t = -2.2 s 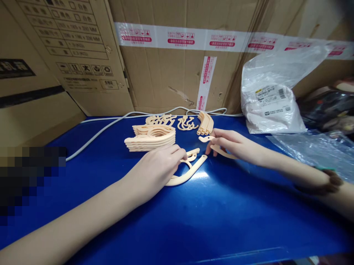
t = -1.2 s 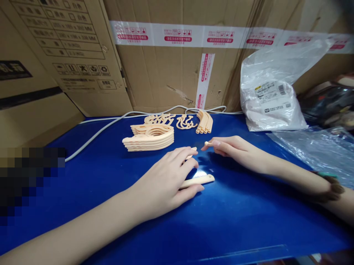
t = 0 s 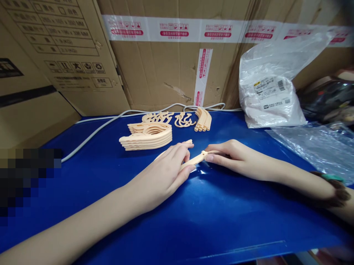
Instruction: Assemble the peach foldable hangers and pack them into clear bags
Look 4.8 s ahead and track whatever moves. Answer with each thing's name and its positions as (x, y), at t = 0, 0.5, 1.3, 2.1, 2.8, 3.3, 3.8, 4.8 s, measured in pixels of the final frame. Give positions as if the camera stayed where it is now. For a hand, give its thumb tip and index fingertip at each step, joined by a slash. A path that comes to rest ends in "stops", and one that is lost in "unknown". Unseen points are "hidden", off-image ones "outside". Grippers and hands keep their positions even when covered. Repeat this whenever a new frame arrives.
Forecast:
peach foldable hanger: (178, 160) (179, 161) (179, 163) (179, 165) (183, 168) (184, 170) (181, 167) (180, 178)
small peach hanger clip: (212, 152) (213, 156) (215, 160) (218, 164) (222, 165) (221, 167) (211, 159) (209, 202)
left hand: (193, 165)/(190, 168) (193, 168)/(196, 166) (193, 169)/(198, 166) (193, 172)/(194, 174) (193, 170)/(197, 174) (188, 169)/(192, 154) (187, 166)/(192, 152) (189, 163)/(188, 151)
right hand: (205, 159)/(210, 167) (206, 161)/(203, 165) (209, 164)/(203, 160) (209, 167)/(203, 162) (214, 180)/(213, 179) (225, 182)/(220, 182) (221, 161)/(210, 160) (212, 225)/(197, 212)

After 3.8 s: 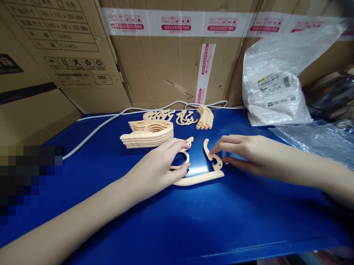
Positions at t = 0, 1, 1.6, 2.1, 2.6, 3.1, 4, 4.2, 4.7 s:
peach foldable hanger: (183, 165) (182, 177) (188, 166) (189, 168) (209, 173) (203, 165) (201, 155) (195, 145) (147, 119)
small peach hanger clip: (213, 157) (211, 200) (212, 163) (207, 155) (193, 173) (191, 170) (188, 163) (182, 152) (138, 122)
left hand: (189, 164)/(193, 150) (191, 162)/(190, 149) (196, 169)/(196, 152) (187, 159)/(196, 156) (198, 186)/(197, 146) (196, 181)/(200, 146) (192, 173)/(197, 142) (185, 160)/(190, 129) (144, 128)/(140, 108)
right hand: (223, 159)/(212, 158) (214, 224)/(199, 211) (215, 170)/(203, 168) (213, 162)/(204, 161) (210, 172)/(200, 160) (212, 155)/(220, 162) (211, 152)/(217, 161) (229, 112)/(209, 142) (211, 176)/(195, 154)

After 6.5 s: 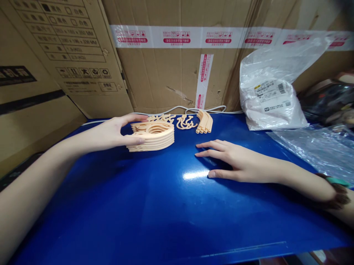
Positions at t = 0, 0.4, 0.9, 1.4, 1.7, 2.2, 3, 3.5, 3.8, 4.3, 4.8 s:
peach hanger hook: (181, 124) (181, 124) (181, 124) (181, 124) (181, 124) (181, 124) (179, 119) (198, 150) (199, 170) (202, 166) (197, 162)
left hand: (149, 135)/(148, 120) (147, 138)/(147, 120) (158, 138)/(154, 109) (190, 176)/(193, 157) (190, 176)/(193, 157) (190, 176)/(192, 157) (189, 175)/(191, 157) (188, 170)/(192, 161) (184, 159)/(193, 151) (187, 170)/(189, 170) (193, 175)/(195, 167)
right hand: (208, 177)/(195, 157) (209, 178)/(196, 158) (209, 177)/(195, 157) (211, 165)/(202, 150) (212, 151)/(205, 143) (202, 116)/(202, 116) (183, 121)/(184, 122) (206, 157)/(204, 159) (219, 175)/(214, 179) (219, 161)/(213, 163) (208, 117)/(216, 118)

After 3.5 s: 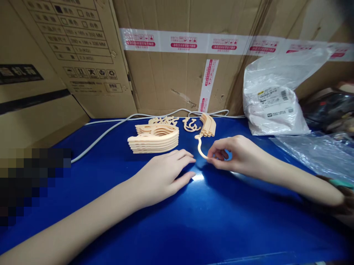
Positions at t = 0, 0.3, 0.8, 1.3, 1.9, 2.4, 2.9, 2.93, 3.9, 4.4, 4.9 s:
peach hanger hook: (205, 154) (207, 175) (209, 171) (205, 166) (204, 167) (204, 164) (204, 164) (204, 164) (204, 163) (205, 159) (208, 147)
curved peach hanger arm: hidden hidden hidden (212, 125) (214, 125) (213, 155) (196, 179) (196, 179) (188, 170) (191, 169) (186, 165)
left hand: (195, 174)/(197, 165) (190, 163)/(200, 155) (194, 174)/(195, 174) (200, 180)/(201, 171) (201, 182)/(202, 172) (201, 164)/(200, 167) (201, 159)/(198, 163) (199, 158)/(197, 163) (201, 177)/(187, 179) (198, 174)/(188, 175) (195, 167)/(189, 167)
right hand: (212, 161)/(210, 163) (225, 180)/(221, 184) (225, 166)/(219, 168) (212, 120)/(219, 122) (213, 122)/(217, 121) (206, 151)/(213, 142) (196, 181)/(208, 167) (196, 178)/(209, 167) (207, 156)/(204, 153) (203, 151)/(203, 150) (206, 149)/(205, 152)

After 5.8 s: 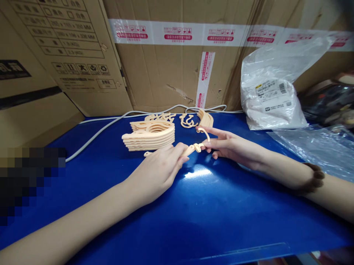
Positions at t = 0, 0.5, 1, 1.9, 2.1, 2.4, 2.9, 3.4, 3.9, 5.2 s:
peach hanger hook: (205, 140) (205, 141) (205, 144) (206, 148) (206, 148) (206, 149) (205, 142) (206, 140) (205, 137) (194, 139)
curved peach hanger arm: (171, 155) (172, 155) (169, 155) (169, 158) (169, 159) (169, 159) (169, 159) (169, 161) (186, 169) (177, 174)
curved peach hanger arm: hidden hidden hidden hidden hidden hidden (209, 123) (216, 126) (237, 142) (214, 154)
left hand: (186, 157)/(187, 160) (187, 160)/(188, 164) (189, 163)/(190, 164) (188, 166)/(190, 165) (188, 167)/(191, 165) (188, 167)/(192, 165) (191, 164)/(193, 161) (188, 164)/(196, 158) (207, 165)/(202, 159) (198, 154)/(197, 156)
right hand: (205, 146)/(196, 128) (204, 147)/(194, 128) (203, 151)/(193, 130) (204, 152)/(191, 133) (205, 152)/(191, 135) (205, 153)/(190, 135) (209, 131)/(199, 120) (216, 127)/(218, 128) (222, 131)/(233, 137) (202, 155)/(212, 164)

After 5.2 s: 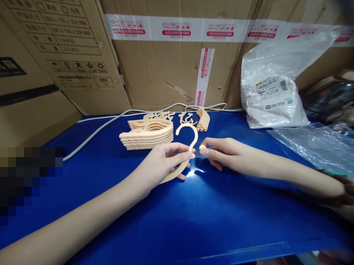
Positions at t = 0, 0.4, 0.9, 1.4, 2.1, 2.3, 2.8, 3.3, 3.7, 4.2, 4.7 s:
peach hanger hook: (192, 138) (192, 138) (194, 139) (195, 141) (194, 140) (193, 140) (196, 144) (201, 146) (204, 150) (196, 145) (200, 148)
curved peach hanger arm: (175, 174) (173, 176) (173, 176) (173, 179) (173, 178) (173, 178) (174, 179) (166, 175) (165, 172) (159, 167) (164, 169)
curved peach hanger arm: (213, 153) (213, 157) (215, 160) (216, 161) (220, 159) (220, 160) (220, 159) (218, 152) (214, 149) (209, 146) (205, 144)
left hand: (196, 153)/(195, 155) (197, 150)/(199, 152) (198, 152)/(200, 155) (198, 157)/(197, 159) (195, 156)/(197, 158) (194, 156)/(197, 157) (198, 160)/(199, 164) (196, 168)/(195, 166) (195, 171)/(191, 173) (190, 161)/(184, 167) (197, 167)/(189, 171)
right hand: (201, 154)/(210, 163) (200, 162)/(211, 167) (200, 165)/(212, 167) (200, 167)/(209, 169) (198, 165)/(212, 170) (197, 165)/(210, 172) (199, 167)/(211, 174) (201, 170)/(218, 157) (201, 174)/(205, 142) (208, 142)/(210, 142) (203, 150)/(199, 144)

